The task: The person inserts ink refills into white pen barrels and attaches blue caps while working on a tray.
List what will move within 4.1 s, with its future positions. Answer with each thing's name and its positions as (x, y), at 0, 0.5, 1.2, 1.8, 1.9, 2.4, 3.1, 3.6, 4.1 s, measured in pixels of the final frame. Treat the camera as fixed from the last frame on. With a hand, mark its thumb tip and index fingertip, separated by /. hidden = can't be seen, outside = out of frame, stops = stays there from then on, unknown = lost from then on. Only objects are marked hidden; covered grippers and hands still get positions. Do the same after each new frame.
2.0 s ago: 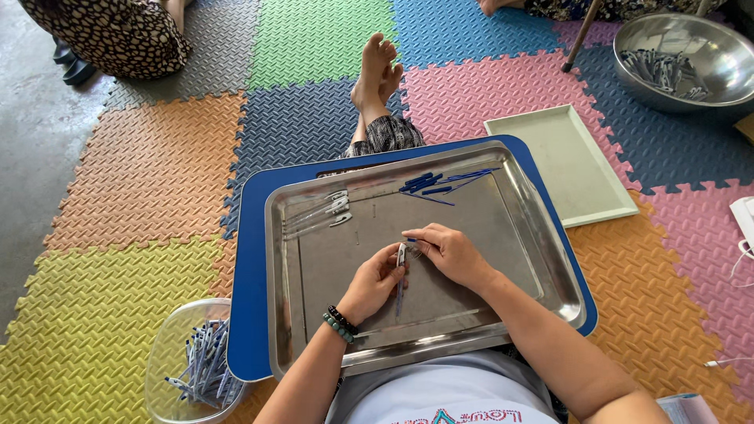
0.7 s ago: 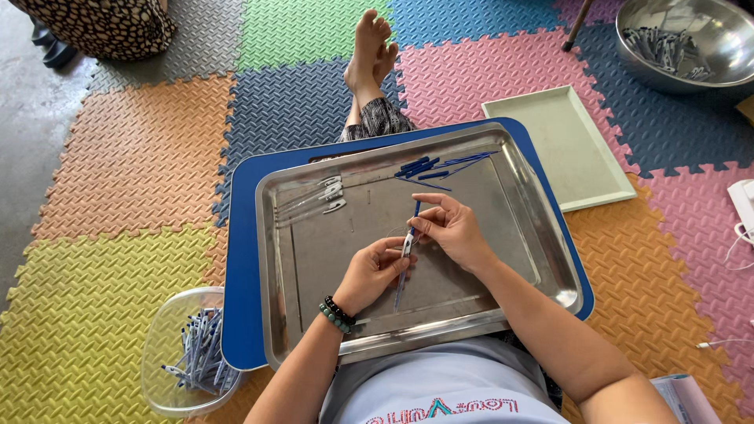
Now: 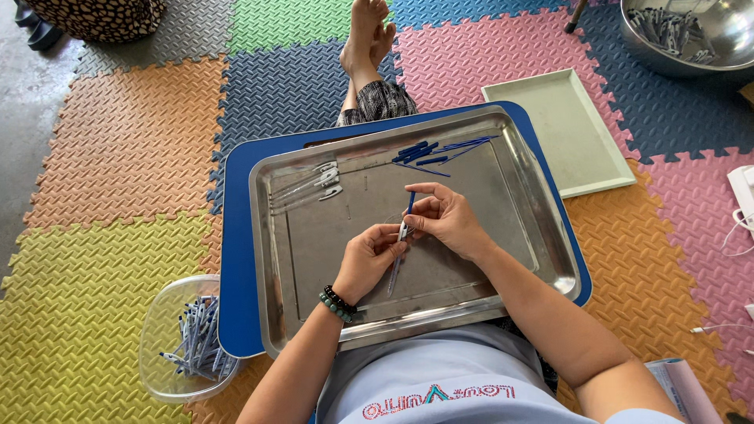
clear pen barrel with white clip: (398, 253) (402, 243) (399, 241) (225, 223) (183, 257) hidden hidden hidden hidden
clear pen barrel with white clip: (309, 201) (309, 201) (309, 201) (309, 201) (309, 201) (309, 201) (314, 205) (397, 230) (398, 235)
left hand: (406, 246)/(404, 227) (405, 249)/(406, 239) (401, 243)/(403, 234) (235, 236)/(228, 223) (192, 272)/(183, 261) (271, 207)/(273, 194) (308, 213)/(308, 203) (396, 238)/(400, 227) (396, 242)/(402, 233)
right hand: (403, 221)/(406, 189) (423, 192)/(422, 194) (419, 198)/(413, 202) (402, 168)/(395, 165) (388, 176)/(379, 172) (365, 184)/(360, 184) (396, 183)/(389, 174) (412, 179)/(413, 171) (406, 193)/(409, 186)

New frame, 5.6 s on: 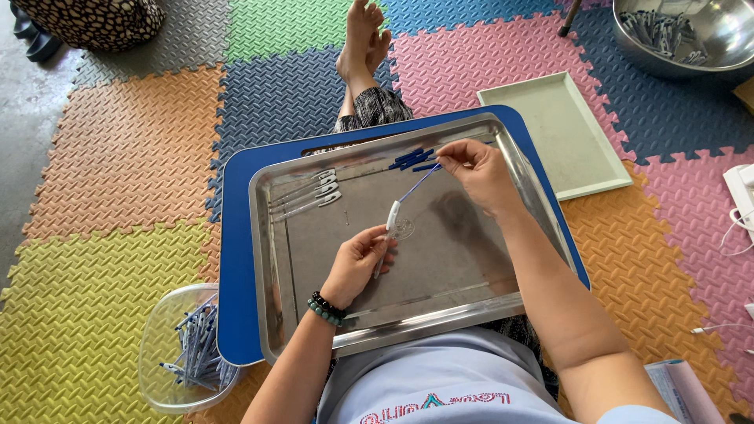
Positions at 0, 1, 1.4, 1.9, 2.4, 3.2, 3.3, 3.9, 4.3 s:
blue pen cap: (425, 167) (408, 176) (413, 190) (413, 187) (414, 185) (411, 199) (412, 199) hidden hidden
right hand: (437, 160)/(436, 156) (406, 178)/(407, 175) (403, 194)/(404, 188) (405, 199)/(407, 166) (402, 198)/(407, 169) (411, 187)/(409, 184) (414, 186)/(413, 186) (407, 194)/(408, 205) (405, 194)/(403, 202)

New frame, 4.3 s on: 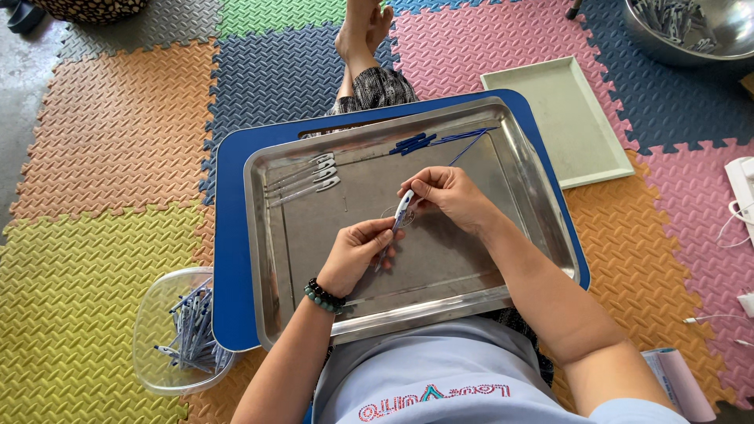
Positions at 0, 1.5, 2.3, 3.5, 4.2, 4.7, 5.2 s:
clear pen barrel with white clip: (394, 227) (172, 263) hidden hidden hidden hidden hidden
clear pen barrel with white clip: (305, 192) (305, 192) (312, 201) (389, 233) (380, 232) stops
thin blue ink refill: (467, 148) (467, 148) (467, 148) (467, 148) (465, 161) (411, 181) (410, 182)
left hand: (393, 233)/(397, 220) (174, 286)/(173, 272) (321, 203)/(325, 194) (389, 227)/(392, 214) (378, 224)/(383, 211) stops
right hand: (406, 180)/(404, 188) (354, 205)/(345, 200) (399, 204)/(395, 198) (407, 196)/(400, 189) (465, 162)/(472, 157) (417, 176)/(415, 177) (418, 177)/(415, 178)

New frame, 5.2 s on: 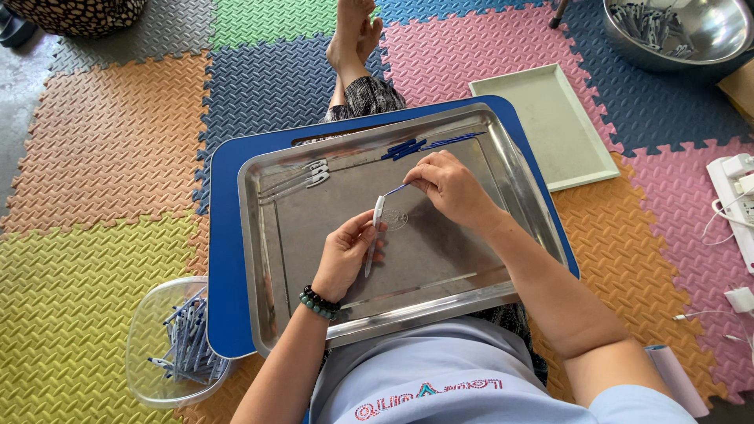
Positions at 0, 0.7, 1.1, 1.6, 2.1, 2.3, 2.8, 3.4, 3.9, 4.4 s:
blue pen cap: hidden hidden (407, 158) (367, 183) (379, 180) (386, 185) (394, 189) (396, 199) hidden hidden
left hand: (373, 228)/(378, 212) (375, 231)/(380, 213) (368, 226)/(371, 208) (369, 226)/(370, 205) (370, 227)/(369, 205) (368, 226)/(366, 204) (376, 232)/(377, 210) (382, 237)/(385, 221) stops
right hand: (410, 182)/(407, 182) (416, 142)/(410, 141) (417, 162)/(420, 155) (382, 182)/(379, 180) (396, 176)/(392, 172) (405, 180)/(398, 178) (404, 177)/(400, 176) (393, 189)/(395, 185) (389, 196)/(390, 204) (392, 198)/(391, 204)

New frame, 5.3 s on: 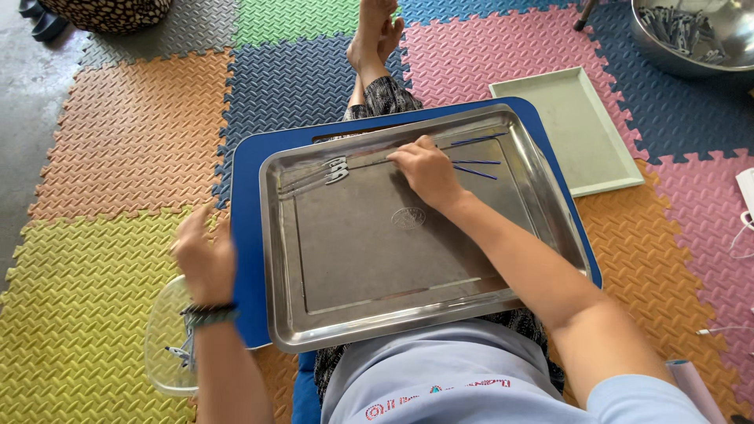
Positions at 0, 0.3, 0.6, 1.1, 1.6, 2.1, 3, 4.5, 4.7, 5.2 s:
clear pen barrel with white clip: (316, 186) (316, 186) (326, 196) (410, 236) (403, 234) (398, 233) (401, 236) (393, 231) (396, 231) (398, 234)
thin blue ink refill: (474, 172) (474, 172) (474, 172) (474, 172) (474, 172) (456, 172) (434, 182) hidden hidden hidden
blue pen cap: (437, 160) (437, 160) (437, 160) (437, 160) (437, 160) (437, 160) (437, 160) (413, 191) (419, 191) (422, 193)
left hand: (224, 219)/(211, 205) (318, 191)/(321, 179) (333, 198)/(331, 192) (404, 229)/(408, 223) (399, 229)/(403, 222) (395, 225)/(398, 217) (400, 232)/(403, 221) (393, 223)/(394, 211) (395, 229)/(398, 215) (399, 233)/(402, 219)
right hand: (395, 162)/(393, 161) (393, 169)/(388, 168) (408, 182)/(399, 175) (409, 192)/(409, 180) (419, 188)/(413, 177) (452, 173)/(453, 171) (417, 196)/(409, 196) (419, 188)/(416, 188) (422, 186)/(418, 184) (422, 181)/(423, 179)

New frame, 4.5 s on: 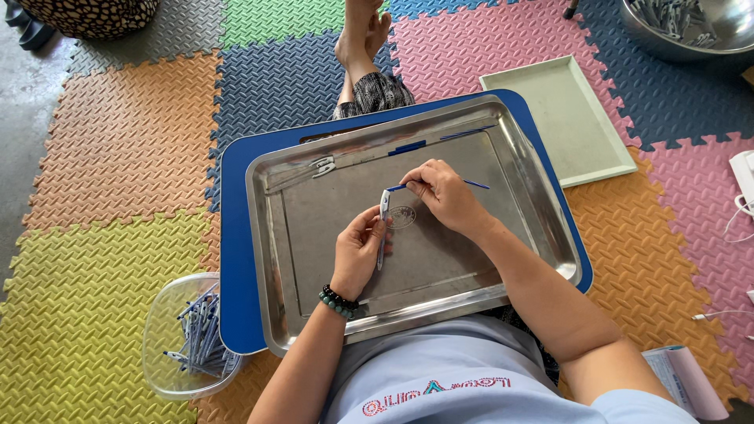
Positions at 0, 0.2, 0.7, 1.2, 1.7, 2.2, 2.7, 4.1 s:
clear pen barrel with white clip: (382, 228) (385, 228) (387, 232) (387, 230) (387, 231) (390, 238) (389, 238) (196, 286)
left hand: (383, 221)/(384, 208) (386, 227)/(388, 212) (389, 231)/(392, 216) (388, 230)/(391, 216) (389, 229)/(391, 218) (395, 230)/(398, 221) (395, 231)/(396, 221) (195, 290)/(201, 286)
right hand: (408, 184)/(405, 184) (410, 182)/(406, 180) (409, 177)/(411, 175) (404, 185)/(404, 181) (402, 192)/(402, 197) (403, 196)/(402, 198) (402, 195)/(410, 205) (376, 150)/(372, 143)

